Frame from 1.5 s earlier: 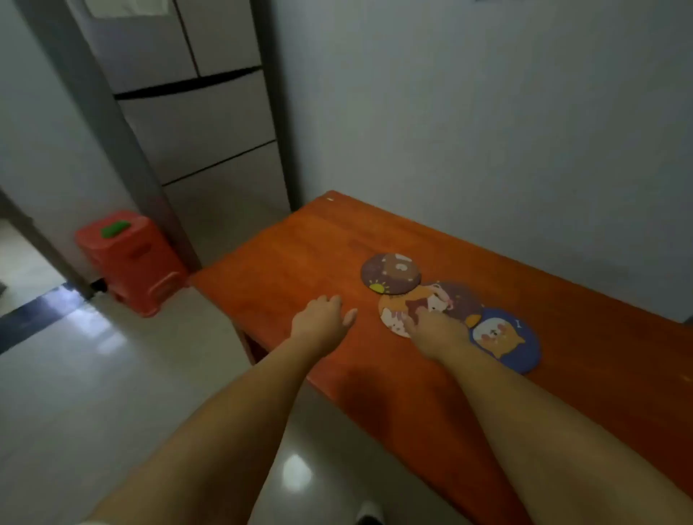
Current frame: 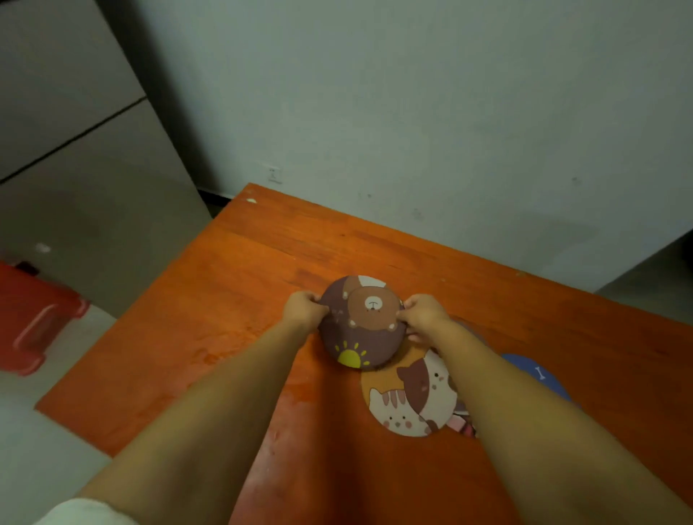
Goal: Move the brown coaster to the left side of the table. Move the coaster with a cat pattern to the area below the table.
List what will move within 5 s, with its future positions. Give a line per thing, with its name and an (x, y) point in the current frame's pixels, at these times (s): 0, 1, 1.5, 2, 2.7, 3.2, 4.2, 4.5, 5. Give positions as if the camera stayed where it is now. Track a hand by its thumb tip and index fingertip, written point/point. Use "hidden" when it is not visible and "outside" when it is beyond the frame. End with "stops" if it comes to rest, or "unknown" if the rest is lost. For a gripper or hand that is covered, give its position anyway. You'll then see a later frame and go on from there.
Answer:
brown coaster with bear and sun: (362, 322) (207, 422) (229, 420) stops
orange cat coaster: (409, 392) (409, 392) (409, 392) (409, 392) (410, 385) (421, 387) outside outside outside
left hand: (324, 313)/(321, 309) (191, 387)/(176, 385) (210, 383)/(212, 358) (293, 373)/(294, 350) (381, 371)/(364, 363) (377, 366)/(378, 367) outside outside (506, 488)/(495, 485)
right hand: (401, 314)/(407, 313) (272, 420)/(268, 426) (280, 418)/(299, 407) (390, 437)/(416, 425) (461, 388)/(465, 379) (466, 383)/(463, 390) outside outside outside/(650, 518)

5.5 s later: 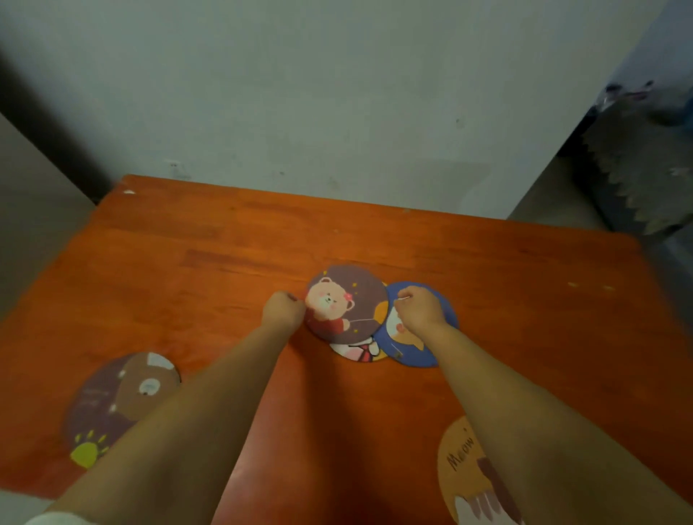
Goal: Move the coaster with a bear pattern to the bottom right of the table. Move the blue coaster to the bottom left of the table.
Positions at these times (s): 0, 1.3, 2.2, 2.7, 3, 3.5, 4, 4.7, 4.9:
purple coaster with pink bear: (345, 303) (675, 431) (657, 315) (638, 338) (647, 358) stops
left hand: (300, 305)/(304, 313) (610, 402)/(624, 418) (616, 322)/(628, 324) (627, 370)/(643, 377) (632, 399)/(661, 408) (623, 370)/(617, 385) (599, 236)/(612, 251) (510, 168)/(518, 177) (481, 162)/(494, 166)
right hand: (400, 300)/(401, 292) outside (671, 294)/(677, 293) (620, 300)/(606, 298) (623, 316)/(607, 313) (633, 300)/(612, 285) (620, 197)/(602, 187) (507, 122)/(490, 120) (468, 118)/(451, 118)

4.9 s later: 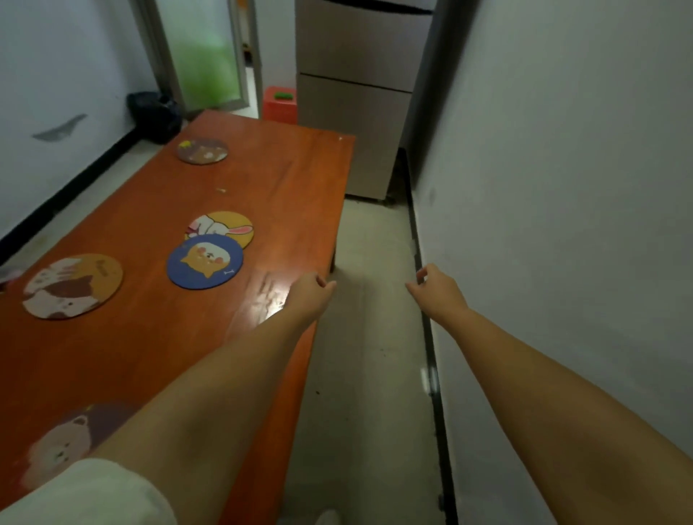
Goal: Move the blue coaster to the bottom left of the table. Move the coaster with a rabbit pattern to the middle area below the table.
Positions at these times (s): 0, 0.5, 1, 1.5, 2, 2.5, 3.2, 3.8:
blue dog coaster: (205, 261) (205, 261) (205, 261) (208, 257) (241, 286) (267, 309) (260, 303) (260, 303)
left hand: (333, 283)/(325, 292) (247, 256)/(248, 263) (174, 290)/(180, 281) (178, 281)/(178, 274) (214, 314)/(212, 316) (237, 349)/(243, 342) (205, 251)/(214, 250) (209, 247)/(208, 245)
right hand: (406, 281)/(417, 277) (314, 222)/(319, 218) (226, 232)/(225, 228) (218, 235)/(221, 234) (239, 258)/(244, 261) (264, 285)/(274, 272) (241, 210)/(239, 209) (229, 211)/(234, 202)

